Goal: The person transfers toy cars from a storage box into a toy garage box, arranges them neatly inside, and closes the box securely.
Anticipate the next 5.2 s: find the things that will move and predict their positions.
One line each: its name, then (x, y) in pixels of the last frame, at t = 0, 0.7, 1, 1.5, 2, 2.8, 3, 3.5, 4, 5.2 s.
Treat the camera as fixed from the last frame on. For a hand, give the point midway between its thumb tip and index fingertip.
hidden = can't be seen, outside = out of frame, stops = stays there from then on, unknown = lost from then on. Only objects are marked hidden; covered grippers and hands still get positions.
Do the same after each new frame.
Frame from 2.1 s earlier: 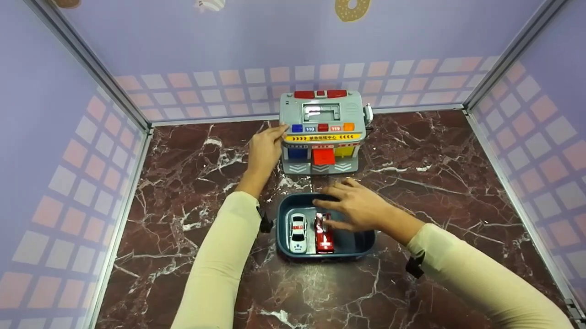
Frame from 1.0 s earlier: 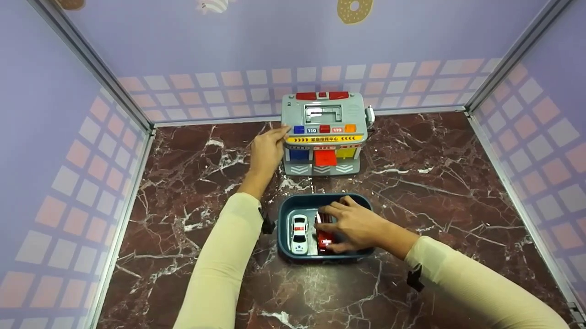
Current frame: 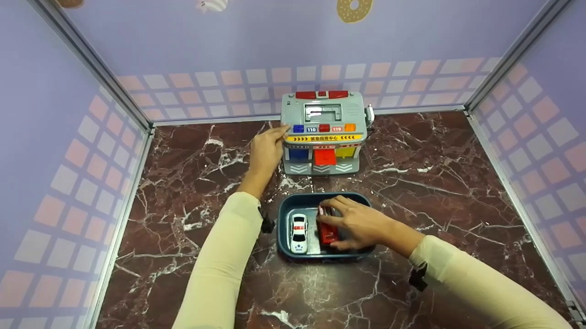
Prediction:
red toy fire truck: (328, 228) (339, 205) (343, 202) (356, 182) (355, 173) (340, 175) (336, 176) (329, 179) stops
right hand: (321, 228) (331, 210) (334, 207) (347, 186) (346, 174) (332, 176) (328, 176) (323, 177) stops

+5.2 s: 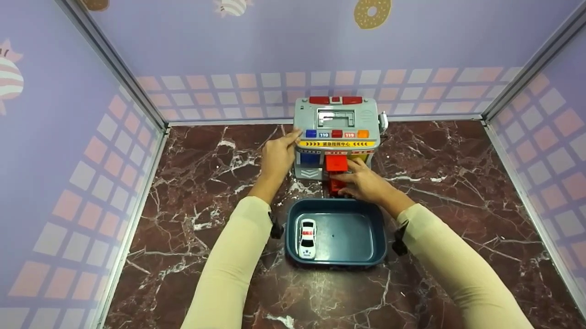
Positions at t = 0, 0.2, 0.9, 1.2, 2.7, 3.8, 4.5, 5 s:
right hand: (330, 181) (330, 181) (331, 177) (331, 177) (341, 165) (343, 168) (339, 170) (339, 171)

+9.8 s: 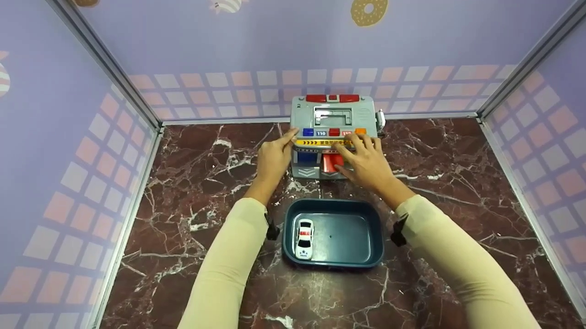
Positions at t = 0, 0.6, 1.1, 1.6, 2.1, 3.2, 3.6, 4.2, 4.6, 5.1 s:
right hand: (331, 152) (326, 152) (327, 150) (326, 148) (326, 146) (330, 150) (313, 151) (309, 152) (313, 153) (308, 155)

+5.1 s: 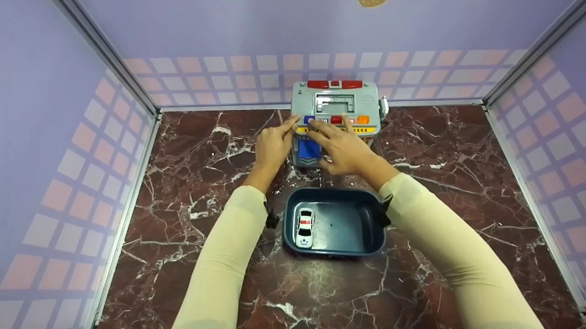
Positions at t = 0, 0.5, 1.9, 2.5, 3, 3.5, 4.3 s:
white toy police car: (305, 228) (305, 228) (303, 225) (305, 223) (314, 211) (326, 194) (332, 173)
right hand: (309, 143) (311, 167) (295, 228) (297, 226) (304, 216) (316, 196) (323, 174)

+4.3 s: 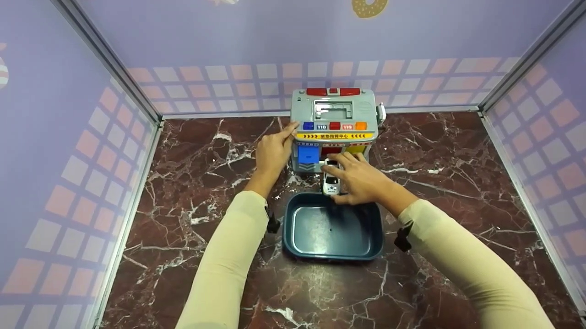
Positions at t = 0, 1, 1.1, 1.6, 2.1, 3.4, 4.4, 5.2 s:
white toy police car: (331, 178) (324, 174) (323, 175) (316, 178) (310, 178) (306, 173) hidden hidden
right hand: (323, 179) (318, 174) (316, 175) (308, 178) (304, 178) (310, 172) (311, 177) (315, 170)

